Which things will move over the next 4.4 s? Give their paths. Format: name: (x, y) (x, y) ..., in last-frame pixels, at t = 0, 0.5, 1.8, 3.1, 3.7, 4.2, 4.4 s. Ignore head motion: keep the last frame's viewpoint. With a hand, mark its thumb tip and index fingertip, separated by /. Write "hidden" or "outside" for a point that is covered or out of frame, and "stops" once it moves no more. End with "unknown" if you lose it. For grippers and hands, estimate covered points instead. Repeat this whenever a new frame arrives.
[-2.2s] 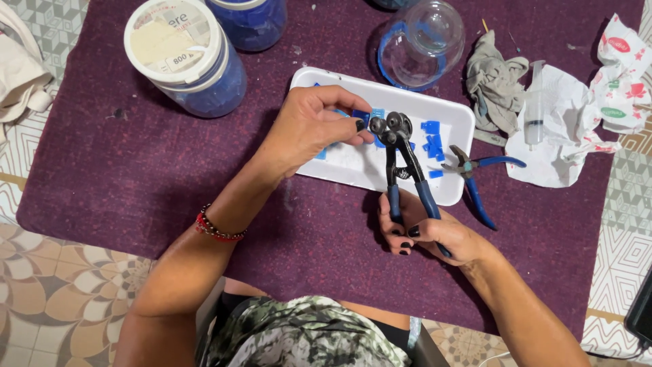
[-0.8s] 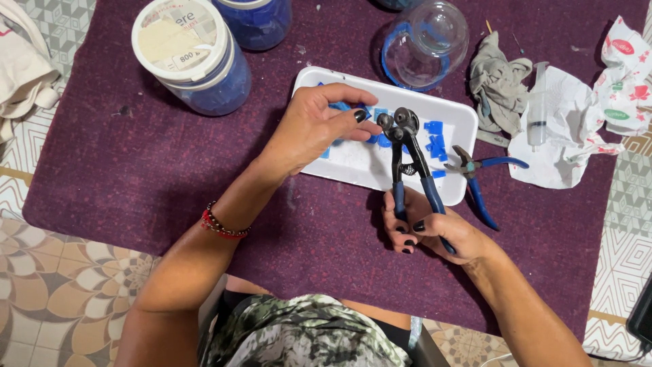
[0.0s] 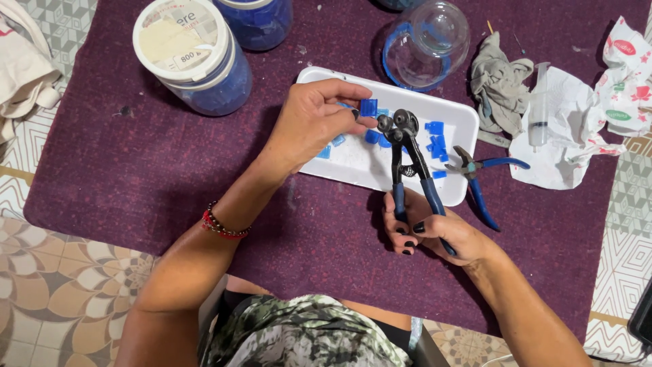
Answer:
left hand: (358, 121)/(370, 95) (354, 109)/(372, 93) (351, 115)/(371, 95) (332, 117)/(336, 120) (311, 102)/(310, 113) (307, 142)/(304, 139) (312, 140)/(307, 136)

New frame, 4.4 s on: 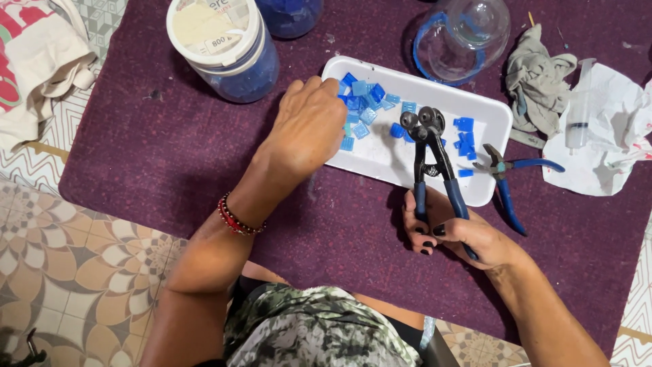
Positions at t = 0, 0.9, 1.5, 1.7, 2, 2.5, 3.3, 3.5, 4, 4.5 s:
dark blue square glass tile: hidden (335, 116) (377, 85) (380, 81) (382, 83) (383, 82) (402, 110) (400, 104) (403, 121) (401, 129)
left hand: (335, 131)/(331, 126) (343, 119)/(341, 118) (385, 95)/(384, 66) (374, 66)/(386, 64) (359, 54)/(378, 48) (378, 88)/(387, 57) (402, 117)/(405, 100) (398, 103)/(403, 90) (402, 118)/(406, 110) (402, 123)/(402, 114)

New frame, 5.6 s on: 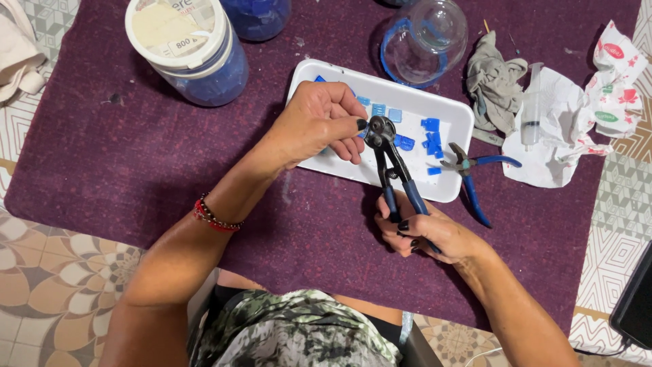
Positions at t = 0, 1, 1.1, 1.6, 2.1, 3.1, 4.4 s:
right hand: (403, 234)/(379, 220) (409, 239)/(365, 214) (409, 241)/(365, 214) (411, 243)/(363, 212) (413, 242)/(366, 214) (412, 237)/(363, 209) (406, 235)/(369, 213)

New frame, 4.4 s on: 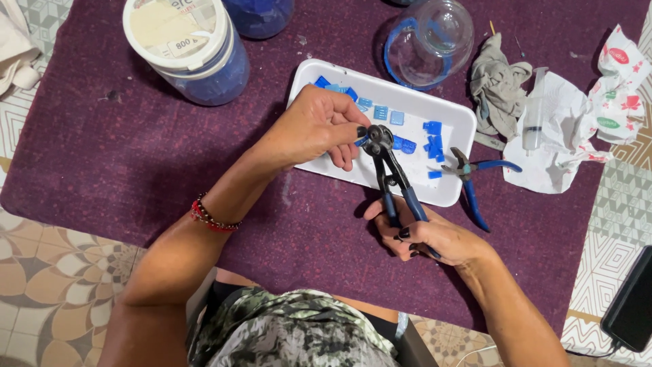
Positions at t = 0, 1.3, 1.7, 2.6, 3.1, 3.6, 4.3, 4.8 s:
right hand: (405, 240)/(368, 216) (402, 239)/(367, 214) (398, 235)/(368, 219) (411, 254)/(363, 214) (406, 246)/(364, 216) (403, 244)/(368, 224) (410, 253)/(363, 220) (412, 258)/(361, 219)

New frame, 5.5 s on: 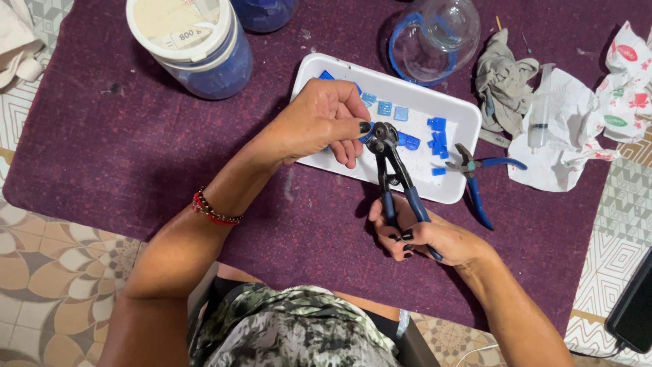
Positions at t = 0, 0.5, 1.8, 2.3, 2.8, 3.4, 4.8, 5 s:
black wheeled tile nippers with blue grips: (392, 169) (393, 170) (405, 162) (403, 164) (401, 166) stops
dark blue square glass tile: (366, 136) (362, 139) (377, 122) (379, 126) (377, 129) stops
left hand: (366, 131)/(370, 124) (365, 131)/(369, 125) (375, 122)/(380, 109) (377, 124)/(378, 113) stops
right hand: (409, 244)/(373, 224) (402, 232)/(392, 231) (413, 230)/(382, 214) (410, 237)/(380, 220) (409, 240)/(380, 224) (401, 237)/(378, 217) (395, 232)/(376, 222) (401, 235)/(379, 225)

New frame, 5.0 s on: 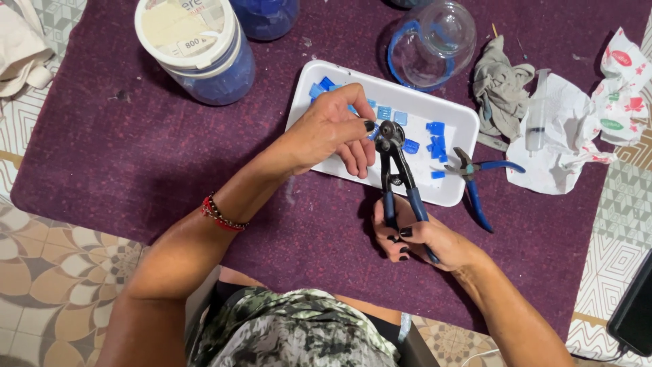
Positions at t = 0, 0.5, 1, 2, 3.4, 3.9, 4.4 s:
right hand: (400, 235)/(378, 226) (407, 246)/(377, 228) (400, 237)/(382, 224) (408, 245)/(366, 217) (408, 238)/(377, 220) (409, 240)/(374, 218) (406, 238)/(377, 223)

